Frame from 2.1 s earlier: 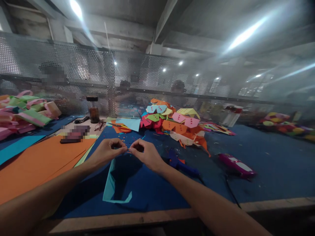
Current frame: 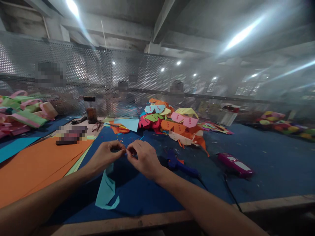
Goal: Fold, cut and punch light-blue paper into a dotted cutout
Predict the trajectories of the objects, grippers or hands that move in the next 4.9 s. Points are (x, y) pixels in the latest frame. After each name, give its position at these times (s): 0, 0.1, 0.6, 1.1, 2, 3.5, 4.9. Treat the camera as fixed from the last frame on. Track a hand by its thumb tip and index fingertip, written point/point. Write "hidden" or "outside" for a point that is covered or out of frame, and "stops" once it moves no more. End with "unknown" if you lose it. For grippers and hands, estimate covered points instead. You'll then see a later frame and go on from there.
light-blue dotted paper glasses: (106, 189) (106, 189) (106, 189) (107, 189) (109, 188) (110, 183) (122, 169)
left hand: (126, 151)/(124, 153) (126, 151)/(125, 153) (127, 150)/(124, 153) (127, 150)/(124, 153) (128, 148)/(125, 153) (126, 150)/(125, 151) (122, 141)/(129, 143)

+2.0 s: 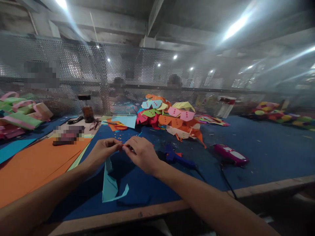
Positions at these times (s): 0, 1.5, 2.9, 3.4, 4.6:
light-blue dotted paper glasses: (109, 184) (110, 179) (121, 165) (123, 163) (121, 143)
left hand: (126, 144)/(123, 149) (124, 147)/(123, 148) (119, 138)/(126, 139) (120, 139)/(127, 140) (110, 129)/(116, 128)
right hand: (123, 148)/(125, 148) (125, 147)/(125, 149) (126, 141)/(128, 145) (127, 140)/(130, 145) (131, 134)/(132, 140)

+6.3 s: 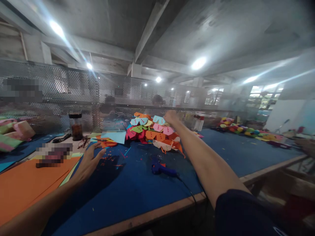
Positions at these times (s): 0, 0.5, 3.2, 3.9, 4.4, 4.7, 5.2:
left hand: (105, 148)/(103, 143) (105, 149)/(103, 144) (111, 144)/(113, 137) (119, 125)/(124, 135) (116, 131)/(115, 127) (104, 134)/(106, 126) (105, 139)/(107, 131)
right hand: (164, 117)/(166, 113) (165, 117)/(168, 114) (108, 146)/(107, 132) (97, 133)/(98, 134) (108, 131)/(110, 127) (120, 142)/(117, 135) (118, 143)/(120, 138)

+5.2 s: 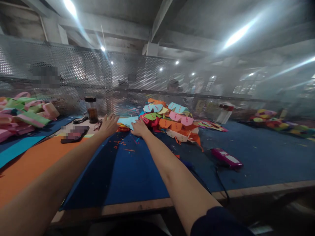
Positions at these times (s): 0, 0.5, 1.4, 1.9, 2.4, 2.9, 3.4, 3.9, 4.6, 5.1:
light-blue paper triangle: (127, 121) (130, 120) (128, 123) (128, 172) (129, 169) (128, 168) (127, 169) (126, 168) (125, 170) (125, 171)
left hand: (119, 125)/(120, 117) (122, 124)/(125, 117) (117, 128)/(118, 130) (106, 190)/(115, 186) (117, 190)/(120, 193) (116, 192)/(124, 185) (119, 191)/(123, 184) (119, 189)/(124, 183) (118, 189)/(121, 191) (119, 189)/(120, 191)
right hand: (131, 130)/(133, 124) (137, 117)/(135, 116) (141, 127)/(139, 126) (145, 192)/(140, 192) (143, 189)/(139, 188) (146, 193)/(142, 191) (147, 188)/(142, 188) (150, 185)/(144, 187) (140, 190)/(138, 189) (135, 187)/(134, 192)

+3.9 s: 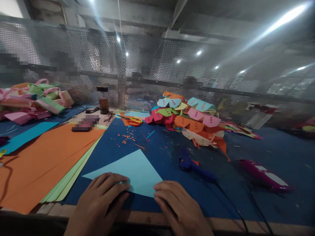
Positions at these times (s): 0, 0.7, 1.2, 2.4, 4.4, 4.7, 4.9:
light-blue paper triangle: (135, 172) (132, 175) (132, 174) (133, 170) (133, 163) (133, 159) (133, 159)
left hand: (124, 191)/(130, 185) (123, 192)/(126, 195) stops
right hand: (161, 196)/(154, 197) (150, 200)/(147, 198) (143, 194)/(141, 199) (137, 193)/(141, 192) (143, 183)/(144, 183) (144, 179)/(145, 179) (142, 182)/(147, 179)

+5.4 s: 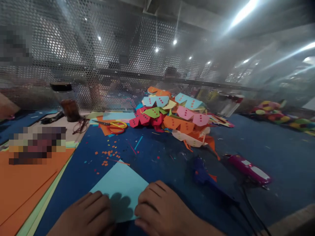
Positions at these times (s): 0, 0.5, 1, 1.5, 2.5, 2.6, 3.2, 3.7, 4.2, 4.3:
right hand: (134, 221)/(136, 212) (125, 220)/(126, 213) (121, 218)/(126, 215) (122, 212)/(127, 213) (126, 209)/(130, 211) (127, 209)/(131, 210) (133, 211)/(139, 211) (141, 205)/(144, 209) (142, 208)/(146, 209) (142, 208)/(146, 208)

